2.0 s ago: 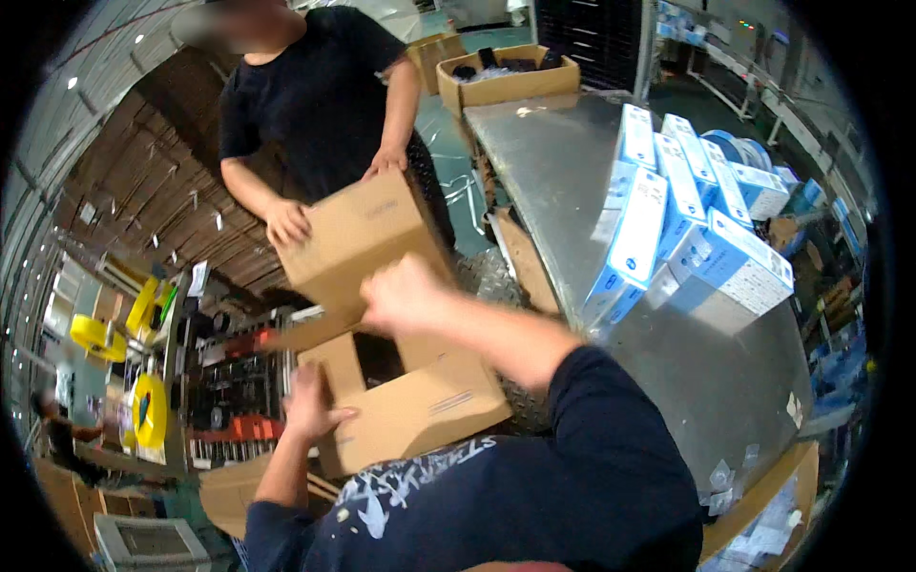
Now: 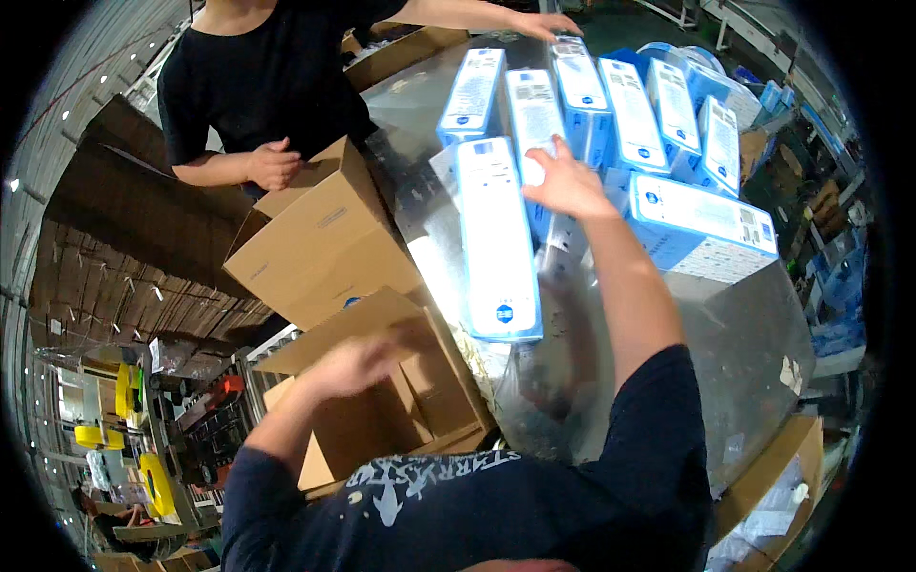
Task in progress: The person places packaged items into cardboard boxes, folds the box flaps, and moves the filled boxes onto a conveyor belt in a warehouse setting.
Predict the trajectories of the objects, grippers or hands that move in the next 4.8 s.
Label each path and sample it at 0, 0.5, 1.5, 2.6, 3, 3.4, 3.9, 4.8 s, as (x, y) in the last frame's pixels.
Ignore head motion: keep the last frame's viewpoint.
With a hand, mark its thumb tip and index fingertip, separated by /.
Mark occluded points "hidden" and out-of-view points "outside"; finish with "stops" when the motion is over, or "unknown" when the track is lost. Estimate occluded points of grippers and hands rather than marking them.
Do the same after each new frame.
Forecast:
brown cardboard box: (379, 400) (379, 400) (379, 400) (379, 400) (379, 400) (389, 394) (396, 382) (349, 378)
three blue and white packages: (541, 193) (564, 250) (539, 322) (405, 410) (397, 429) stops
three blue and white packages: hidden hidden hidden (684, 145) (684, 145) (684, 145) (684, 145) (659, 137)
small clear plastic hook: hidden hidden hidden (699, 466) (495, 366) hidden hidden hidden
left hand: (392, 369)/(396, 343) (536, 256)/(529, 202) (447, 404)/(466, 359) (398, 438)/(388, 420) (457, 402)/(478, 386) (337, 443)/(344, 436) (358, 440)/(356, 434) (503, 280)/(498, 246)
right hand: (526, 186)/(533, 151) (634, 242)/(647, 240) (595, 424)/(626, 373) (710, 471)/(718, 467) (505, 387)/(505, 339) (593, 528)/(596, 519) (555, 549)/(554, 541) (631, 180)/(652, 136)

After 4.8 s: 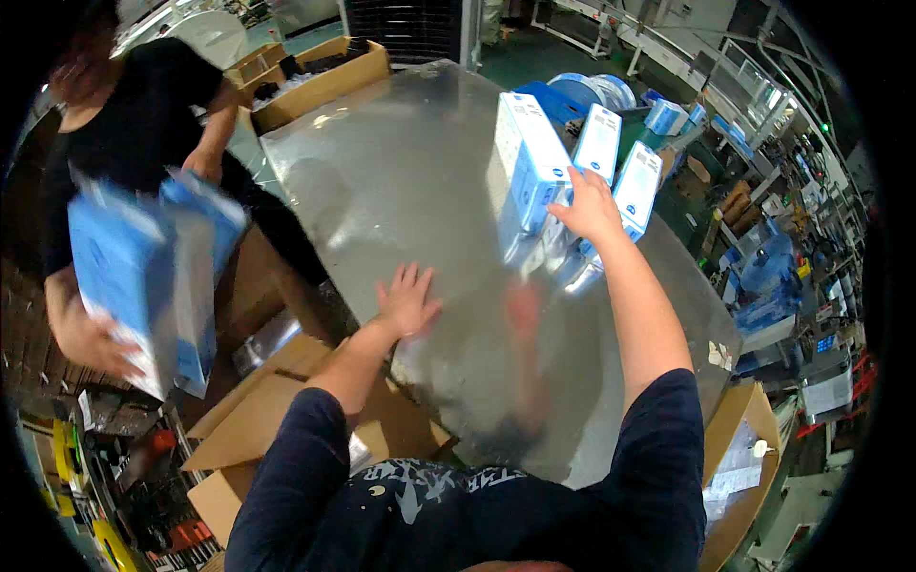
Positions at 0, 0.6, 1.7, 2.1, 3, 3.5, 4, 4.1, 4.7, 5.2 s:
brown cardboard box: (286, 429) (286, 429) (286, 429) (286, 429) (314, 472) (306, 487) (326, 469) (319, 459) (174, 465) (161, 466)
three blue and white packages: (580, 169) (572, 200) (518, 305) (538, 383) (316, 481) (316, 481) hidden hidden hidden hidden
left hand: (435, 309)/(427, 277) (443, 309)/(432, 275) (445, 334)/(446, 321) (456, 418)/(453, 374) (238, 516)/(218, 503) outside/(322, 542) (273, 486)/(266, 471) (252, 464)/(256, 450) (164, 474)/(148, 465) (239, 559)/(216, 550)
right hand: (553, 209)/(573, 169) (542, 235)/(559, 200) (579, 354)/(587, 297) (639, 376)/(604, 369) (368, 471)/(367, 457) (364, 487)/(352, 470) (358, 427)/(358, 409) (358, 423)/(360, 396) (174, 437)/(178, 415) (140, 449)/(147, 426)

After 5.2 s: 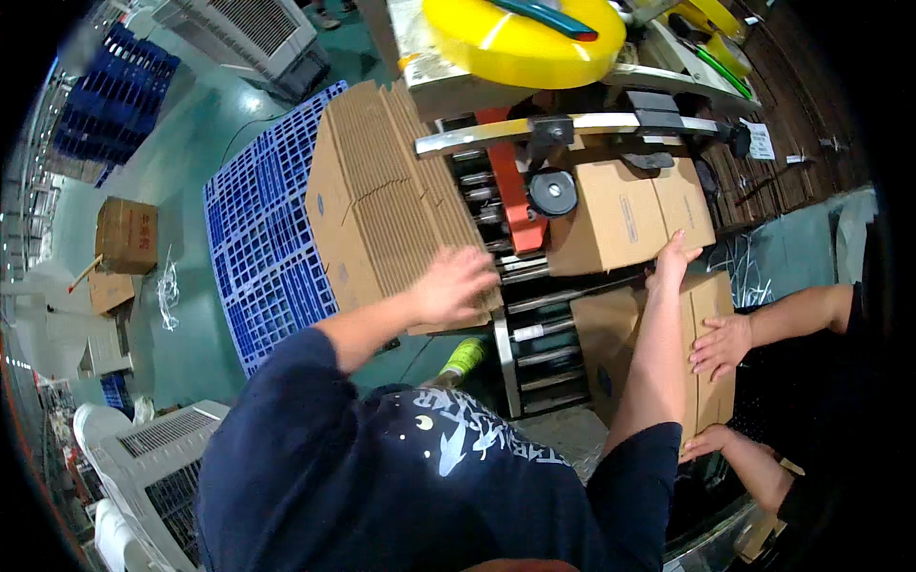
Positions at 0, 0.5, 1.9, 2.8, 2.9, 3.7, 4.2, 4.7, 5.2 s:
brown cardboard box: (630, 212) (594, 180) hidden hidden hidden hidden hidden hidden hidden
brown cardboard box: (332, 222) (322, 252) (319, 301) outside outside (591, 557) (595, 533) (617, 521) (578, 549)
left hand: (474, 313)/(493, 270) (371, 308)/(384, 274) (375, 363)/(375, 354) (601, 558)/(605, 542) (611, 558)/(614, 538) (494, 557)/(532, 542) (590, 478)/(631, 428) (621, 413)/(629, 397) (545, 483)/(578, 471)
right hand: (680, 232)/(692, 251) (503, 450)/(514, 431) (497, 473)/(508, 461) outside outside (583, 549)/(616, 538) (597, 556)/(616, 549) outside/(606, 554) outside

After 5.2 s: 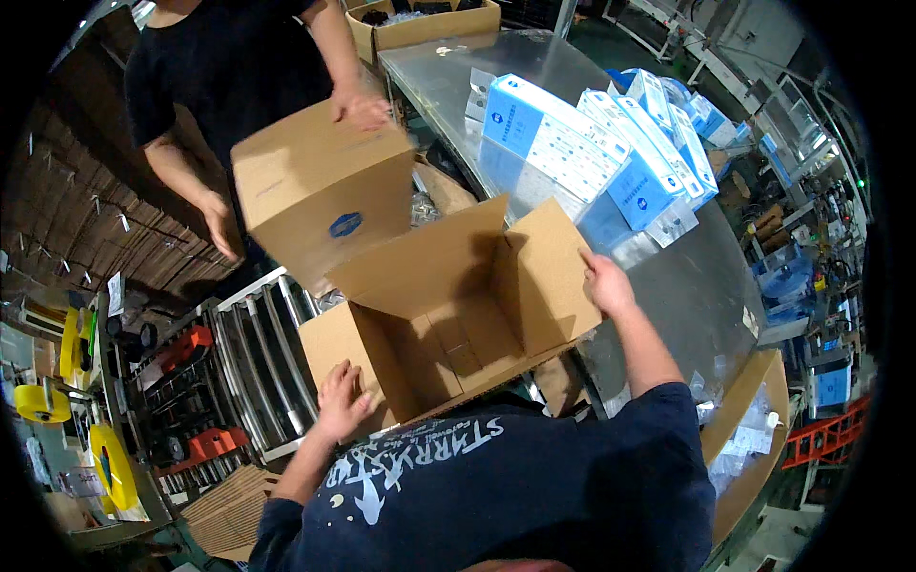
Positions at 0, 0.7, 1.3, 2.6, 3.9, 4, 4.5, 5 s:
brown cardboard box: (447, 322) (415, 305) stops
three blue and white packages: (587, 146) (617, 152) (624, 193) (461, 326) (405, 321) (407, 320) (468, 324) (468, 324)
three blue and white packages: hidden hidden hidden (692, 206) (675, 213) (664, 211) (636, 254) (636, 254)
left hand: (370, 400)/(353, 367) (403, 316)/(390, 308) (565, 185)/(561, 149) (367, 301)/(366, 266) (362, 365)/(373, 350) (369, 367)/(375, 350) (392, 336)/(392, 325) (453, 288)/(452, 281)
right hand: (589, 271)/(580, 250) (661, 167)/(670, 150) (648, 216)/(635, 209) (559, 404)/(529, 364) (712, 236)/(727, 221) (694, 233)/(710, 221) (698, 337)/(700, 330) (711, 284)/(716, 272)

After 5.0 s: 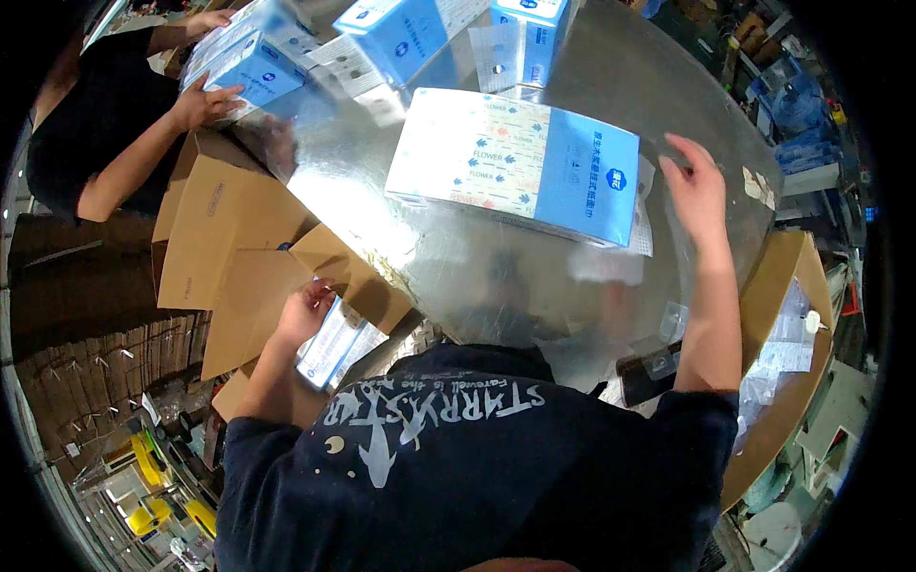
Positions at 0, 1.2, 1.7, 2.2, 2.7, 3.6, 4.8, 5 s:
brown cardboard box: (303, 326) (303, 326) (303, 326) (303, 326) (303, 326) (303, 326) (314, 349) (319, 351)
three blue and white packages: (515, 164) (482, 111) (376, 141) (424, 177) (404, 161) (320, 349) (269, 404) (269, 404)
left hand: (330, 298)/(331, 287) (344, 115)/(308, 70) (366, 162)/(314, 117) (397, 202)/(345, 138) (343, 286)/(316, 203) (334, 374)/(318, 324) (299, 411)/(298, 407) (301, 408)/(294, 398)
right hand: (666, 160)/(670, 137) (659, 200)/(663, 211) (476, 82)/(482, 65) (518, 220)/(517, 181) (631, 138)/(553, 111) (656, 314)/(672, 290) (406, 350)/(404, 352) (418, 367)/(417, 359)

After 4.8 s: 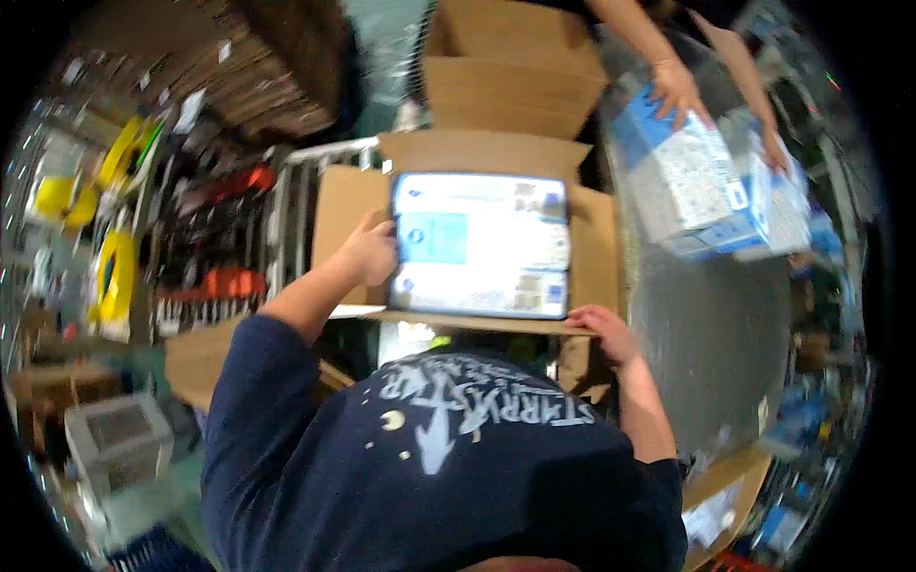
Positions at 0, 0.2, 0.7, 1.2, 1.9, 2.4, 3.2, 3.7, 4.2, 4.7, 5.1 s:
brown cardboard box: (469, 240) (464, 247) (441, 227) (462, 243) (473, 257) (315, 228) (171, 252) (161, 295) (161, 295) hidden hidden
flattened cardboard box: hidden hidden hidden hidden hidden hidden (216, 416) (246, 426) (276, 453) (302, 529) (174, 551)
left hand: (382, 272)/(379, 267) (389, 271)/(381, 256) (362, 249)/(361, 247) (323, 260)/(316, 246) (405, 284)/(377, 241) (322, 182)/(315, 169) (239, 220)/(223, 209) (312, 407)/(283, 390) (306, 400)/(296, 393) (564, 509)/(566, 494) (590, 519)/(602, 499)
right hand: (580, 316)/(567, 316) (561, 335)/(555, 328) (516, 284)/(548, 263) (558, 269)/(574, 251) (493, 182)/(499, 183) (446, 218)/(461, 206) (248, 172)/(261, 153) (454, 320)/(454, 312) (495, 314)/(494, 307) (493, 397)/(471, 369) (400, 431)/(363, 328)

